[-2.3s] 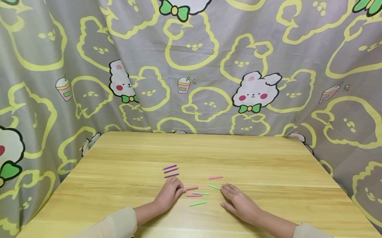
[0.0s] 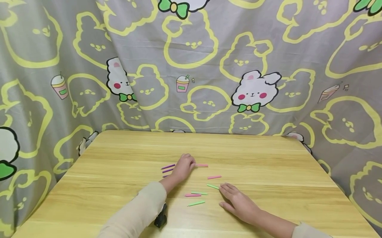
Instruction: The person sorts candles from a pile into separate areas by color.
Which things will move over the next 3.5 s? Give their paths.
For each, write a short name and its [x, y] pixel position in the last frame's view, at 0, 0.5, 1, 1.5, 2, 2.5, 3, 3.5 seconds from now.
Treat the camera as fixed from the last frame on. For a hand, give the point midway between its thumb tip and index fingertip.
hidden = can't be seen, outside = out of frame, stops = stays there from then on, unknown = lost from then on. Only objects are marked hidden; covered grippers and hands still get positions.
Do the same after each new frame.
left hand: [196, 166] [197, 167] [197, 167] [196, 163] [197, 160] [202, 169] [208, 177] [210, 180]

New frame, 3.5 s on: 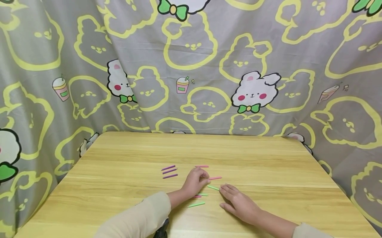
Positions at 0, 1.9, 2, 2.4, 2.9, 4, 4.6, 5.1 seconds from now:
pink candle: [215, 178] [216, 180] [216, 180] [215, 179] [210, 173] [202, 170] stops
left hand: [210, 181] [211, 182] [211, 182] [209, 180] [205, 175] [198, 171] stops

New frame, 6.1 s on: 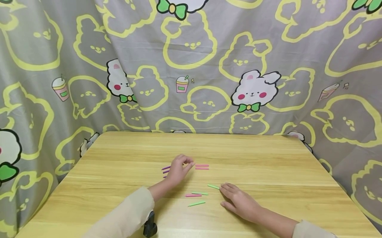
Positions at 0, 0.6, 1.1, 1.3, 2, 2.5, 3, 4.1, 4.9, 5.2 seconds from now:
pink candle: [193, 196] [193, 196] [193, 196] [193, 196] [193, 196] [193, 196] [194, 196] [194, 198] [193, 191] [194, 187]
left hand: [194, 164] [191, 172] [189, 179] [188, 182] [188, 196] [189, 199] [188, 199] [187, 198] [186, 192] [187, 188]

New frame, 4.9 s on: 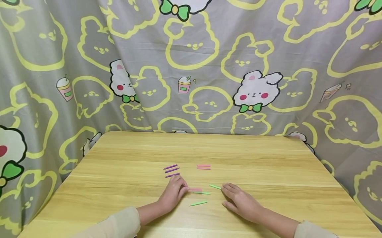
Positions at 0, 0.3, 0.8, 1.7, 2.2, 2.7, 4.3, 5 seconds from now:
pink candle: [195, 190] [196, 186] [198, 180] [204, 174] [204, 178] [204, 179] [203, 172] [204, 172]
left hand: [188, 191] [189, 188] [192, 181] [199, 174] [200, 174] [198, 179] [199, 172] [200, 169]

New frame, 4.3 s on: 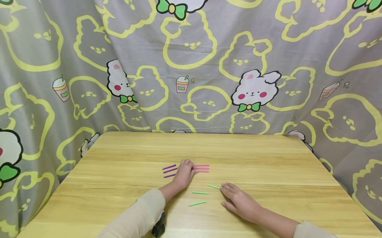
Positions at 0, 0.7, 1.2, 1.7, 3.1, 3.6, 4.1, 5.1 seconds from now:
green candle: [200, 192] [200, 192] [200, 192] [200, 192] [200, 193] [201, 194] [201, 188] [200, 182]
left hand: [198, 172] [198, 169] [195, 166] [195, 180] [194, 196] [193, 196] [194, 190] [193, 184]

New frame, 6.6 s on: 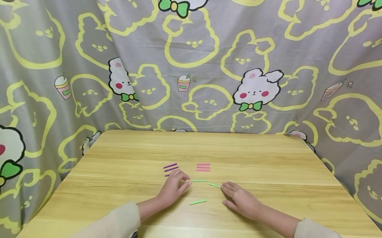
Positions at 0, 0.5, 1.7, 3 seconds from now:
left hand: [190, 183] [188, 192] [194, 206] [193, 208]

